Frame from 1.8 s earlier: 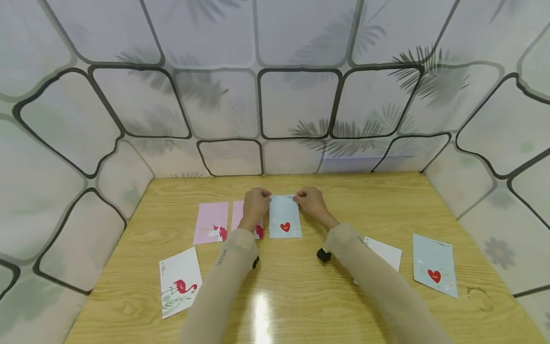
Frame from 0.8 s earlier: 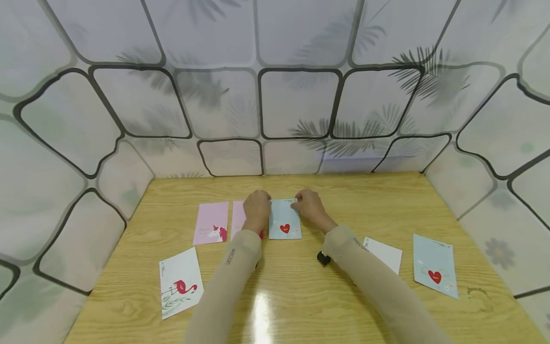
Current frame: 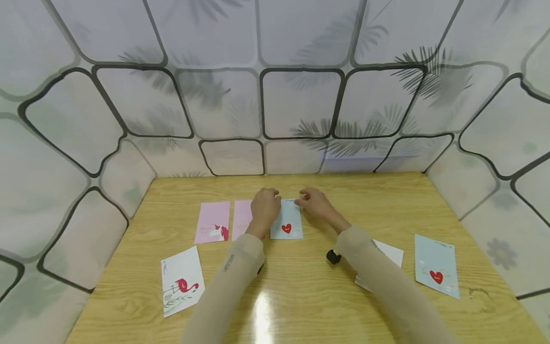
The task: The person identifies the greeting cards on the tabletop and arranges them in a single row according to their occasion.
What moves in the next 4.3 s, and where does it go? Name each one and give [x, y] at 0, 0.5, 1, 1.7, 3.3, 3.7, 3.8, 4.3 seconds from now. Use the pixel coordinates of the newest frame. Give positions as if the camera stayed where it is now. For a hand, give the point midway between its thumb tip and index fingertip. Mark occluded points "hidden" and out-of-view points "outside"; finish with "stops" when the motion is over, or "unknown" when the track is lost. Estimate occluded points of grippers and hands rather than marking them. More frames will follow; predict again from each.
light blue card with red heart: [437, 266] [437, 266] [437, 266] [437, 266] [429, 261] [430, 256] [431, 255] [421, 242]
left hand: [279, 195] [296, 198] [331, 209] [386, 234] [411, 257] [409, 255] [408, 252] [398, 232]
right hand: [297, 196] [318, 196] [357, 206] [417, 228] [443, 256] [446, 245] [447, 243] [436, 230]

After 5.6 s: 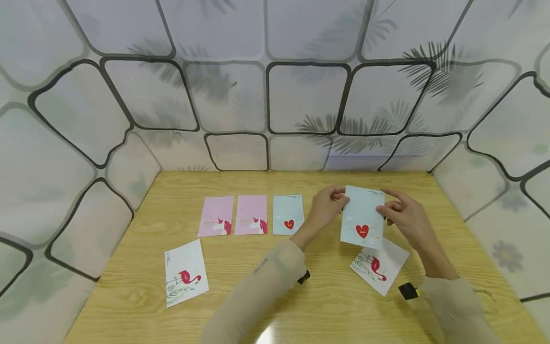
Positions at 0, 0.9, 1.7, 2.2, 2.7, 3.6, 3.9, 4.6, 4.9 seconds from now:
light blue card with red heart: [363, 217] [338, 207] [327, 211] [325, 213] stops
left hand: [348, 194] [322, 181] [312, 188] [309, 192] [308, 194] [306, 196] [306, 197] [306, 192] [313, 191]
right hand: [380, 197] [351, 183] [337, 189] [334, 193] [332, 196] [331, 197] [331, 197] [338, 193] [355, 192]

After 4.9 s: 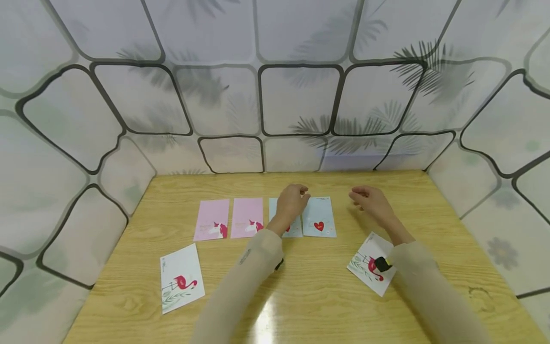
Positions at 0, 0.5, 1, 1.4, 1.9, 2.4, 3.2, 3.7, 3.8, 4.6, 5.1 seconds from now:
white flamingo card: [374, 264] [374, 264] [374, 264] [374, 264] [371, 260] [372, 261] [370, 260] [368, 257] [366, 255] [362, 232] [358, 217]
left hand: [308, 192] [329, 199] [356, 221] [363, 230] [368, 236] [370, 241] [372, 240] [365, 229] [364, 226] [357, 203] [350, 192]
right hand: [350, 192] [378, 207] [403, 233] [405, 246] [398, 252] [395, 251] [391, 252] [390, 240] [389, 237] [385, 207] [378, 193]

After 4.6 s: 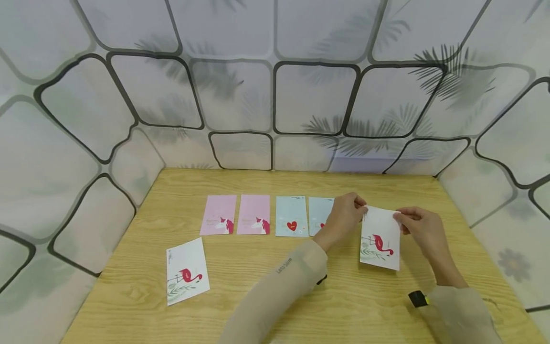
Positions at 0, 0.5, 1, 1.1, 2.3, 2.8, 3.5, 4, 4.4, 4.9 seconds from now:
white flamingo card: [381, 238] [376, 223] [372, 214] [371, 213] [367, 220] stops
left hand: [367, 206] [360, 195] [353, 188] [352, 189] [346, 199] [344, 206] [346, 208] [345, 209] [345, 199] [330, 188]
right hand: [395, 212] [389, 197] [383, 188] [382, 188] [373, 198] [371, 200] [370, 204] [370, 203] [375, 198] [375, 188]

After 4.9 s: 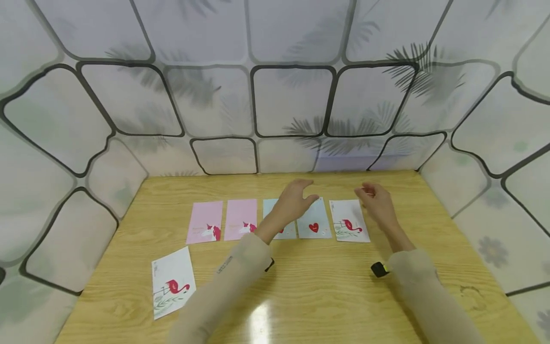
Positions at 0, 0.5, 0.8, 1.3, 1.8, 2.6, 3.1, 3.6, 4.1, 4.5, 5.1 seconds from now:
left hand: [314, 188] [260, 189] [231, 194] [189, 206] [157, 225] [146, 249] [153, 261] [157, 264] [161, 265] [159, 262] [161, 245]
right hand: [358, 186] [327, 189] [305, 196] [275, 207] [235, 226] [188, 251] [180, 261] [180, 266] [179, 267] [179, 259] [189, 242]

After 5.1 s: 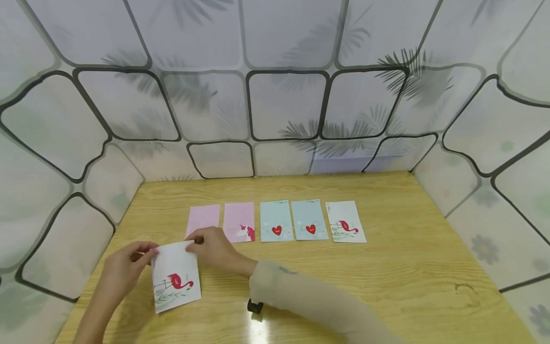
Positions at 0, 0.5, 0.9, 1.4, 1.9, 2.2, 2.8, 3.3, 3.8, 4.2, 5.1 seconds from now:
white flamingo card: [175, 276] [196, 268] [215, 264] [242, 257] [268, 250] [281, 249] [307, 243] [325, 240] [348, 231] [363, 227] [386, 219]
left hand: [158, 249] [174, 240] [194, 235] [220, 229] [247, 223] [259, 222] [284, 216] [302, 213] [325, 205] [339, 201] [361, 201]
right hand: [186, 245] [204, 233] [224, 230] [250, 224] [275, 218] [286, 216] [311, 210] [329, 207] [352, 200] [365, 197] [389, 191]

